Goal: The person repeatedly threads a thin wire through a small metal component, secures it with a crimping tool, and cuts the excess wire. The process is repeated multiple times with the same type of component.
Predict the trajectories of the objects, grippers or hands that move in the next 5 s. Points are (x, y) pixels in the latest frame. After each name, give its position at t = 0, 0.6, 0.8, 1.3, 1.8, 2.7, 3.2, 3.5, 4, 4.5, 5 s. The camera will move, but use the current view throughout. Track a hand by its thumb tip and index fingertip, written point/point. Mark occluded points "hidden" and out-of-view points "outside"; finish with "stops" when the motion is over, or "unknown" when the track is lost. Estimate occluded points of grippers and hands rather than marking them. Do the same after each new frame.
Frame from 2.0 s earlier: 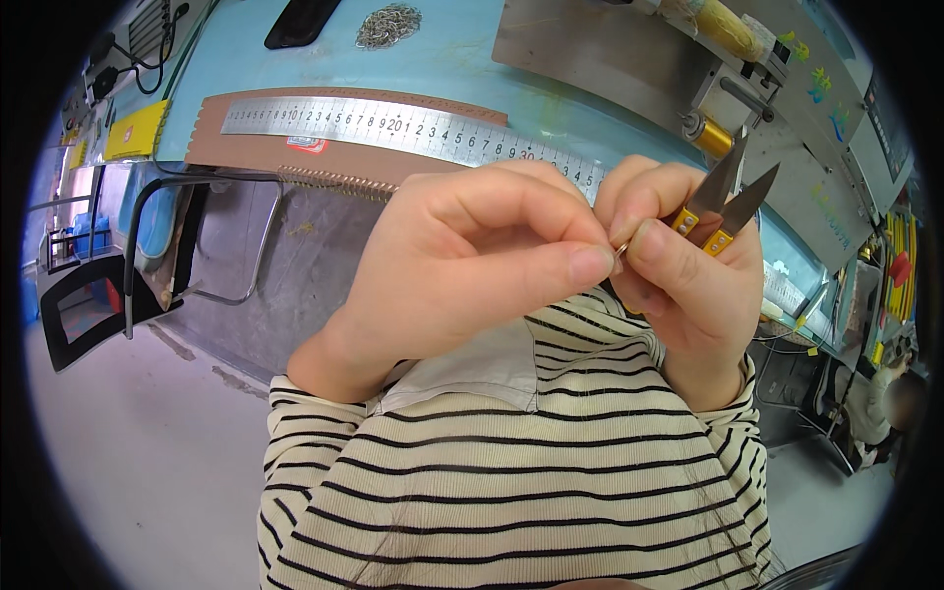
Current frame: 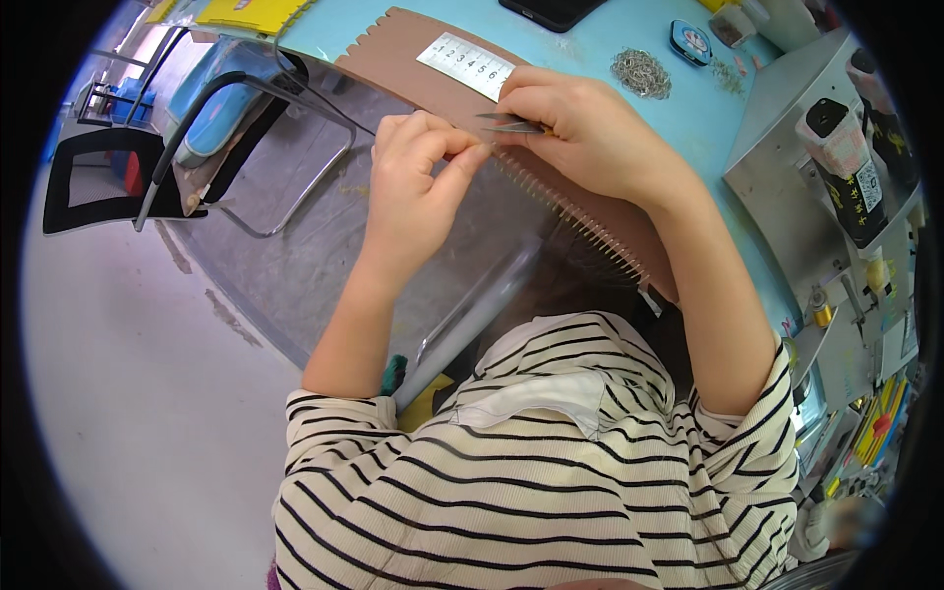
yellow-handled thread snips: (528, 125) (533, 145) (543, 162) (719, 362) (861, 379) (876, 358) (890, 364) (885, 358) (882, 356) (880, 352) (892, 348)
left hand: (475, 152)/(470, 151) (483, 160)/(479, 153) (478, 160)/(472, 155) (440, 114)/(438, 109) (872, 276)/(901, 277) (878, 280)/(901, 273) unknown
right hand: (507, 135)/(507, 116) (529, 153)/(508, 129) (556, 166)/(512, 141) (679, 377)/(662, 349) (846, 382)/(871, 348) (865, 358)/(890, 323) (879, 366)/(901, 335) (873, 365)/(897, 327) (871, 363)/(891, 329) (869, 361)/(888, 327) (882, 347)/(899, 320)

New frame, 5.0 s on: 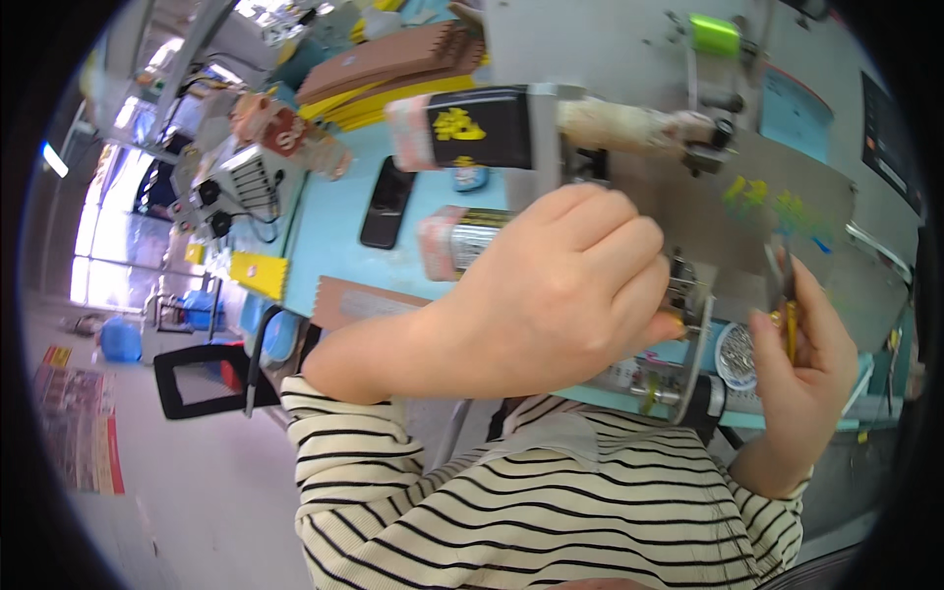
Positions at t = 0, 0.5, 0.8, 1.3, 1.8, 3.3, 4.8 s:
yellow-handled thread snips: (785, 307) (772, 315) (782, 315) (793, 315) (763, 242) (747, 325) (760, 285)
winding spindle wrapped in beige tape: (642, 128) (642, 128) (642, 128) (642, 128) (661, 135) (636, 130) (636, 130)
winding spindle wrapped in yellow tape: (520, 335) (520, 335) (520, 335) (520, 335) (520, 335) (661, 283) hidden
left hand: (635, 300)/(647, 262) (647, 258)/(664, 248) (644, 291)/(661, 265) (608, 175)/(637, 132) (616, 149)/(639, 113) (617, 295)/(667, 251) (682, 275)/(677, 261)
right hand: (757, 322)/(782, 259) (750, 333)/(769, 272) (757, 327)/(783, 263) (765, 327)/(794, 265) (744, 237)/(756, 183) (699, 302)/(704, 285) (717, 270)/(712, 271)

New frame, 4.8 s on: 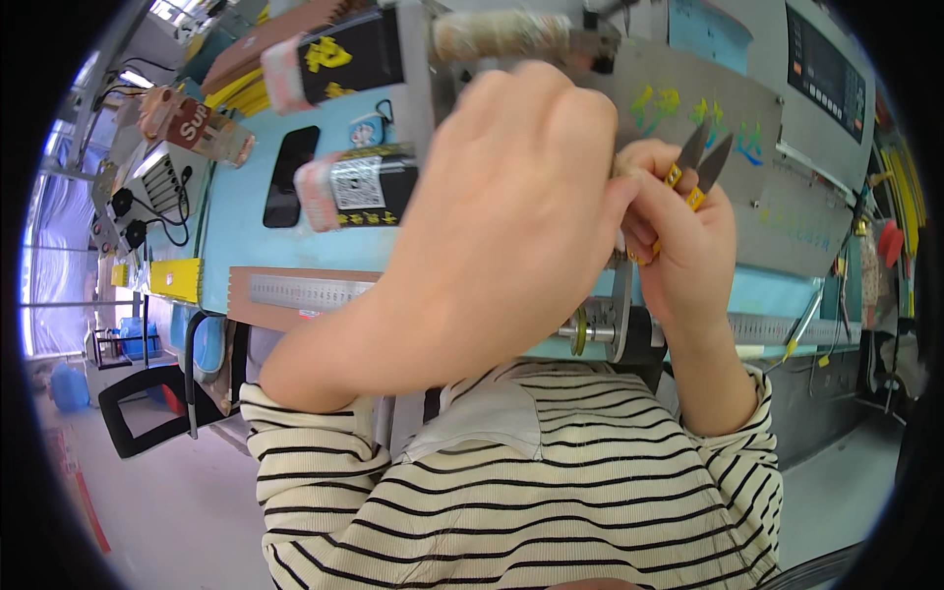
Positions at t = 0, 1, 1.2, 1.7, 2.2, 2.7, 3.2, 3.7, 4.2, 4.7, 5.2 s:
yellow-handled thread snips: (684, 186) (745, 340) (842, 301) (808, 331) (722, 387) (713, 383) (709, 382) (710, 385) (727, 352) (744, 311) (684, 277)
silver pen-shaped tool: (805, 317) (805, 317) (805, 317) (841, 361) (672, 381) (663, 379) (659, 377) (661, 382) (801, 335) (809, 320) (809, 320)
small metal hook with line: hidden (670, 288) (664, 274) (670, 272) (668, 272) (670, 273) (668, 273) (666, 272) (659, 251) (656, 255) (652, 261)
left hand: (587, 179)/(575, 157) (633, 288)/(647, 276) (630, 278)/(637, 262) (642, 277)/(647, 267) (644, 281)/(645, 263) (645, 284)/(640, 260) (646, 283)/(641, 260) (646, 281)/(637, 259) (639, 257)/(634, 240) (629, 262)/(644, 240) (626, 267)/(638, 238)
right hand: (630, 174)/(624, 177) (677, 350)/(698, 321) (826, 277)/(827, 278) (846, 344)/(840, 320) (658, 417)/(644, 312) (634, 403)/(637, 302) (652, 402)/(637, 306) (653, 410)/(643, 313) (819, 302)/(818, 309) (763, 323)/(713, 289) (712, 280)/(690, 287)

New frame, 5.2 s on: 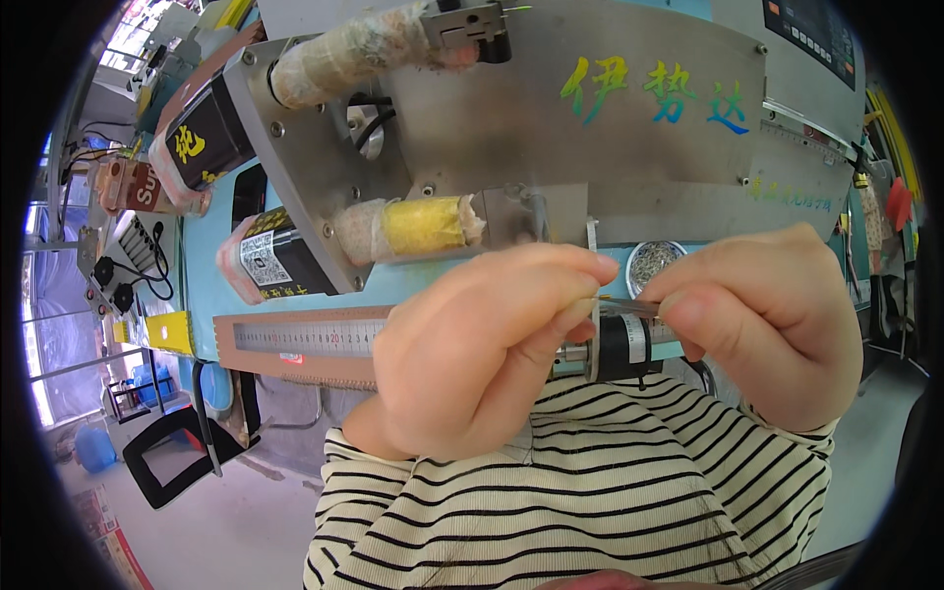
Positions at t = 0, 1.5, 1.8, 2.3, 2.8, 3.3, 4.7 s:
yellow-handled thread snips: (649, 308) (723, 340) (724, 398) (733, 404) (749, 385) hidden (715, 437)
silver pen-shaped tool: (817, 303) (817, 303) (817, 303) (817, 303) (817, 303) (817, 303) (666, 413)
small metal hook with line: (602, 298) (642, 333) (649, 353) (663, 359) (674, 353) (663, 344) (680, 346)
left hand: (571, 307)/(578, 274) (618, 349)/(616, 341) (623, 362)/(612, 352) (637, 368)/(625, 357) (652, 361)/(643, 356) (627, 350)/(629, 342) (646, 369)/(638, 345)
right hand: (684, 314)/(659, 316) (657, 335)/(656, 315) (660, 354)/(667, 337) (672, 381)/(666, 338) (681, 369)/(685, 337) (849, 266)/(851, 269) (646, 463)/(644, 349)

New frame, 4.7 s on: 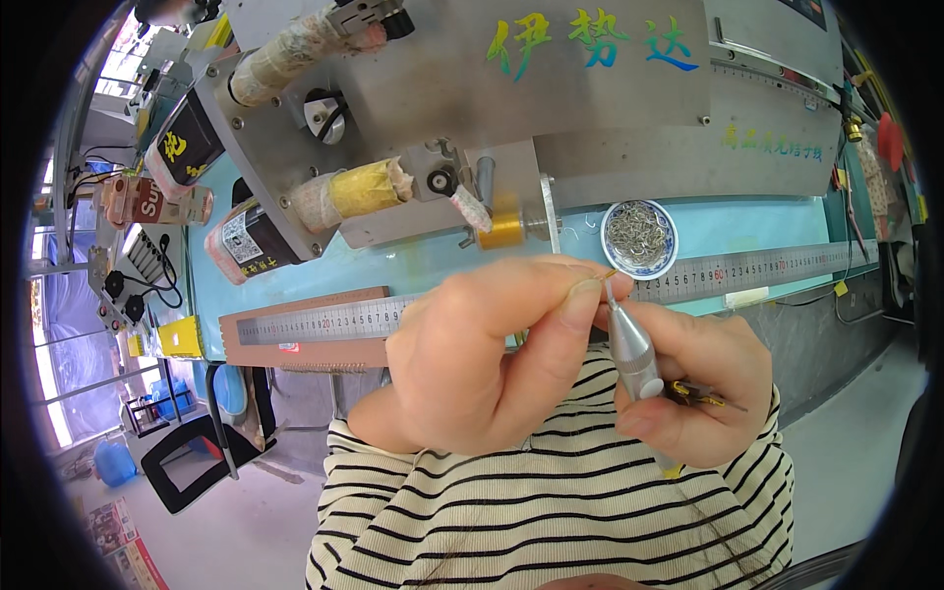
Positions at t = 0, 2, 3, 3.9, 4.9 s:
yellow-handled thread snips: (690, 395) hidden outside outside (586, 207)
silver pen-shaped tool: (640, 375) (815, 244) stops
winding spindle wrapped in beige tape: (307, 47) (307, 47) (310, 38) (332, 45) (332, 45)
left hand: (569, 302)/(560, 277) (705, 447)/(680, 442) (317, 80)/(317, 12) unknown
right hand: (611, 427)/(596, 297) (895, 397)/(921, 356) (435, 3)/(431, 3) outside/(440, 4) (492, 211)/(498, 205)

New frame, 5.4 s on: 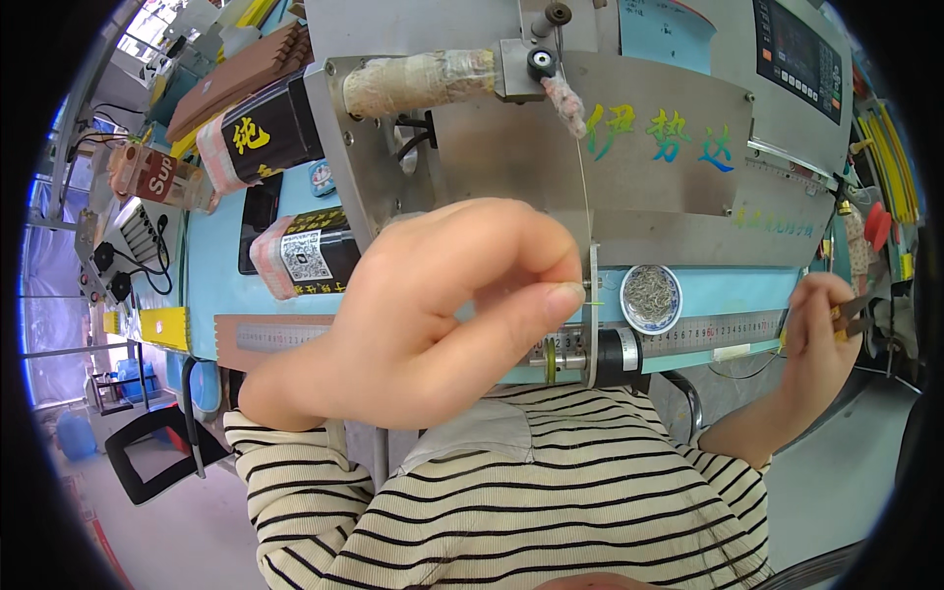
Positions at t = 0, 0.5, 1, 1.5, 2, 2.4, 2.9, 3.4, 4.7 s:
yellow-handled thread snips: (847, 317) (809, 346) (735, 388) (674, 397) (673, 396) (675, 397) (777, 357) (831, 327) (612, 286)
silver pen-shaped tool: (788, 322) (808, 299) (695, 394) (618, 388) (616, 386) (615, 387) (833, 335) (793, 317) (793, 317)
small metal hook with line: (587, 285) (578, 282) (577, 288) (582, 289) (582, 289) (580, 287) (577, 285) (563, 283) (565, 285)
right hand: (815, 301)/(809, 286) (811, 297)/(809, 302) (700, 413)/(647, 347) (616, 417)/(578, 328) (594, 421)/(577, 327) (591, 419)/(578, 326) (852, 317)/(839, 288) (849, 319)/(815, 273) (627, 321)/(633, 240)

